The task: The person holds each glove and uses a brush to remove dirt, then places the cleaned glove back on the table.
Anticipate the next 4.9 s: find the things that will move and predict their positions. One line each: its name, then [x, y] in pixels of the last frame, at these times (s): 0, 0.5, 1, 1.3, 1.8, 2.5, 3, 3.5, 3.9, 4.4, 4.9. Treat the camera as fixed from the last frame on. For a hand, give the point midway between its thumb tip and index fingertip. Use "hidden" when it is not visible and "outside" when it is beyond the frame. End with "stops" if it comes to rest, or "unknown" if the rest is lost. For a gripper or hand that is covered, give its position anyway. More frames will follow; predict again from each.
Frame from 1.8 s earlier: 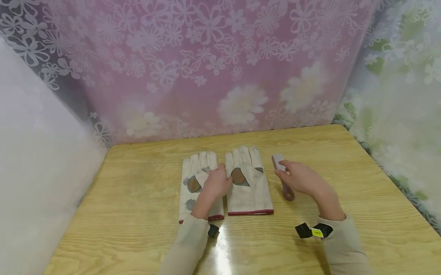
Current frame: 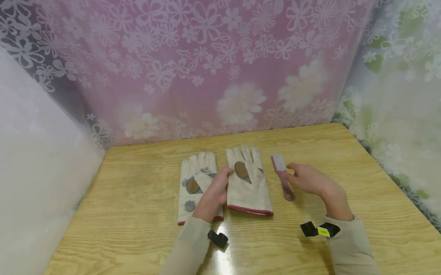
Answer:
cream work glove with red cuff trim: [248, 181] [246, 172] [238, 158] [234, 155] [233, 150] [232, 152] [233, 153] [233, 152] [230, 152] [230, 149] [236, 153]
mauve cleaning brush: [283, 176] [283, 176] [283, 176] [283, 176] [282, 176] [281, 177] [281, 178] [285, 174] [286, 167] [290, 146] [278, 140]
left hand: [242, 169] [238, 166] [235, 158] [229, 152] [223, 145] [223, 148] [224, 148] [225, 147] [224, 151] [227, 154] [234, 158]
right hand: [287, 172] [289, 172] [297, 174] [290, 179] [288, 182] [285, 184] [286, 185] [288, 178] [289, 171] [291, 142] [282, 133]

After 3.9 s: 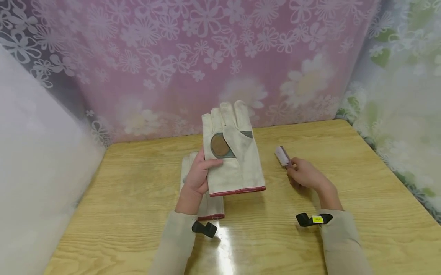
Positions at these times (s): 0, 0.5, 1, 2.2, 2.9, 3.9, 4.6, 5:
mauve cleaning brush: [289, 165] [293, 143] [281, 137] [241, 156] [244, 156] [239, 143] [256, 137] [243, 150]
left hand: [226, 148] [228, 152] [235, 155] [230, 148] [239, 153] [237, 147] [241, 149] [234, 148]
right hand: [291, 169] [294, 139] [285, 130] [245, 156] [248, 156] [243, 145] [258, 142] [250, 151]

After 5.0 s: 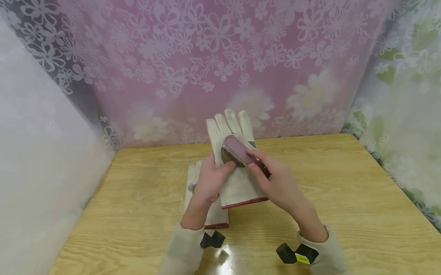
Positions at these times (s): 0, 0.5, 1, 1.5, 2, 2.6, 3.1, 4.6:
cream work glove with red cuff trim: [236, 160] [252, 168] [227, 157] [235, 159] [246, 165] [244, 162] [252, 161] [241, 168]
mauve cleaning brush: [247, 158] [257, 152] [258, 158] [249, 159] [250, 157] [249, 158] [256, 152] [252, 168]
left hand: [238, 156] [253, 161] [231, 153] [237, 153] [248, 158] [247, 158] [252, 154] [245, 162]
right hand: [254, 159] [259, 155] [260, 161] [253, 162] [255, 160] [254, 161] [258, 157] [257, 170]

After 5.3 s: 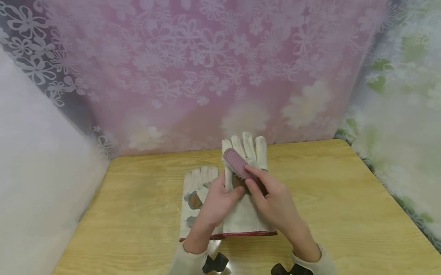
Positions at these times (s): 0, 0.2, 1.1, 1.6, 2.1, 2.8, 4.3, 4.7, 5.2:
cream work glove with red cuff trim: [247, 185] [234, 178] [224, 175] [232, 177] [254, 188] [247, 185] [249, 188] [224, 175] [236, 181]
mauve cleaning brush: [247, 173] [246, 175] [240, 181] [243, 179] [251, 174] [250, 174] [250, 174] [243, 181] [246, 177]
left hand: [246, 177] [235, 171] [229, 167] [234, 169] [251, 177] [246, 175] [247, 176] [225, 168] [234, 172]

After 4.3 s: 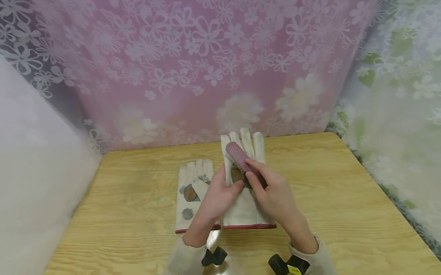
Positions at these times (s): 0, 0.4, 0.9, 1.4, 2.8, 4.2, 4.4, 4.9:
cream work glove with red cuff trim: [246, 180] [221, 168] [232, 173] [244, 180] [239, 176] [233, 169] [237, 172] [236, 178]
mauve cleaning brush: [247, 167] [240, 173] [243, 169] [248, 168] [246, 167] [243, 169] [245, 169] [245, 174]
left hand: [244, 168] [222, 161] [231, 165] [244, 170] [238, 166] [240, 168] [241, 171] [240, 167]

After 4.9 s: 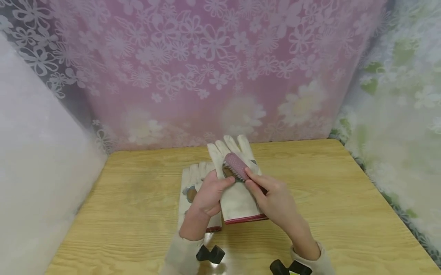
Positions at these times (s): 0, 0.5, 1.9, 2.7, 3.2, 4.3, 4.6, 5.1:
cream work glove with red cuff trim: [238, 180] [226, 174] [226, 175] [242, 183] [224, 170] [222, 171] [228, 171] [226, 170]
mauve cleaning brush: [247, 176] [247, 172] [240, 177] [246, 171] [245, 177] [236, 184] [239, 176] [237, 184]
left hand: [243, 170] [229, 165] [231, 167] [244, 173] [227, 162] [228, 166] stops
right hand: [251, 177] [249, 175] [243, 178] [248, 173] [249, 176] [239, 184] [242, 180] [243, 184]

